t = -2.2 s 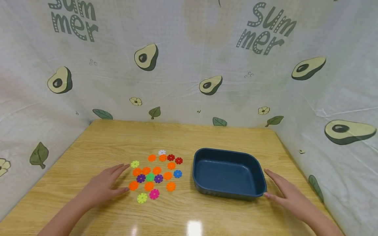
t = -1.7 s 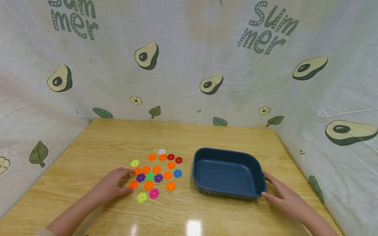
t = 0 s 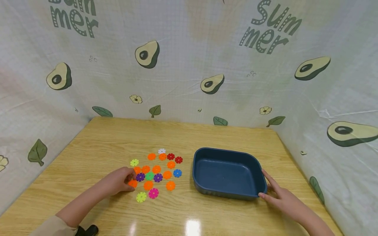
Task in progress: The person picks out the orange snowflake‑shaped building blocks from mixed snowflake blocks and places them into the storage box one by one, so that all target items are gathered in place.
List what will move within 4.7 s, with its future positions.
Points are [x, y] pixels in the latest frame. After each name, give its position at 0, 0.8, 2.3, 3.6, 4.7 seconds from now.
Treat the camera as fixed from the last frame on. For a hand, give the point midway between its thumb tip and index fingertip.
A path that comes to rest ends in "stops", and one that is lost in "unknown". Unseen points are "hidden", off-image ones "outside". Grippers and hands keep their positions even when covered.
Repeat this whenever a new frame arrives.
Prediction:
orange snowflake block: [133, 184] [144, 178] [209, 161] [236, 155] [243, 166]
left hand: [133, 189] [146, 182] [212, 165] [239, 158] [247, 168]

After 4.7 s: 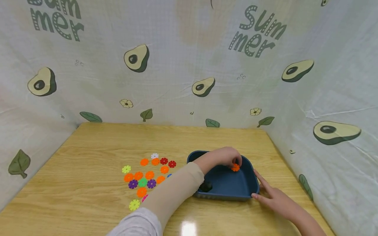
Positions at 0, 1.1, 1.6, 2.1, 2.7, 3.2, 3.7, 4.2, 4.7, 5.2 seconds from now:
left hand: [240, 168] [238, 175] [239, 176] [240, 176] [234, 173] [222, 175] [215, 181] [195, 188] [175, 189] [167, 195]

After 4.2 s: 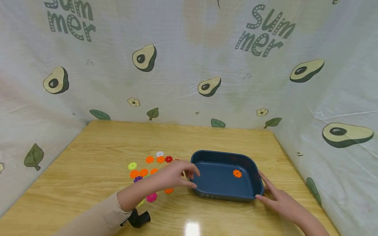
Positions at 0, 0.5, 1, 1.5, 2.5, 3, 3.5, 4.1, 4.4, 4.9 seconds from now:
orange snowflake block: [169, 190] [169, 190] [169, 190] [169, 188] [169, 188] [171, 183] [179, 168] [201, 164] [210, 163] [220, 158]
left hand: [199, 186] [179, 186] [172, 192] [170, 193] [171, 194] [173, 187] [182, 174] [204, 168] [213, 167] [224, 161]

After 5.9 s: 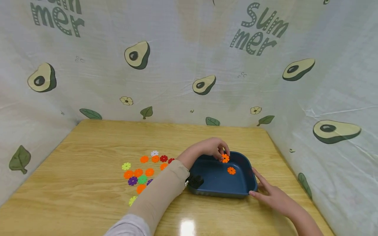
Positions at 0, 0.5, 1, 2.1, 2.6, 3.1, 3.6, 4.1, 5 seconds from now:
orange snowflake block: [224, 159] [227, 161] [226, 165] [223, 171] stops
left hand: [228, 159] [229, 162] [229, 166] [226, 172] [226, 175] [225, 174] [226, 173] [230, 168] [211, 175]

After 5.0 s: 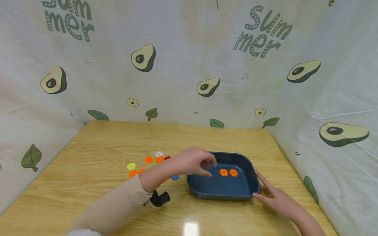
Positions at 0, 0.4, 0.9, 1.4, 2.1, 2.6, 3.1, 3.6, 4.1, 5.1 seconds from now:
orange snowflake block: [145, 189] [145, 189] [145, 189] [145, 189] [145, 189] [146, 188] [147, 188] [147, 188] [151, 184] [181, 170]
left hand: [214, 175] [195, 178] [175, 183] [157, 190] [146, 194] [146, 194] [146, 193] [146, 192] [152, 188] [183, 174]

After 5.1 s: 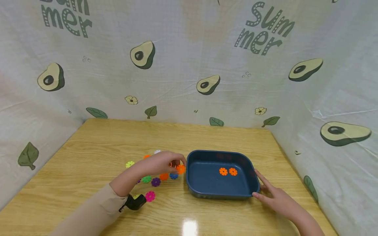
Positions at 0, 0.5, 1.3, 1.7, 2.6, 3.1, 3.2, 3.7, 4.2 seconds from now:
orange snowflake block: [181, 169] [198, 164] [214, 164] [220, 162] [218, 169] [215, 169] stops
left hand: [182, 173] [201, 168] [218, 166] [224, 165] [223, 167] [220, 169] stops

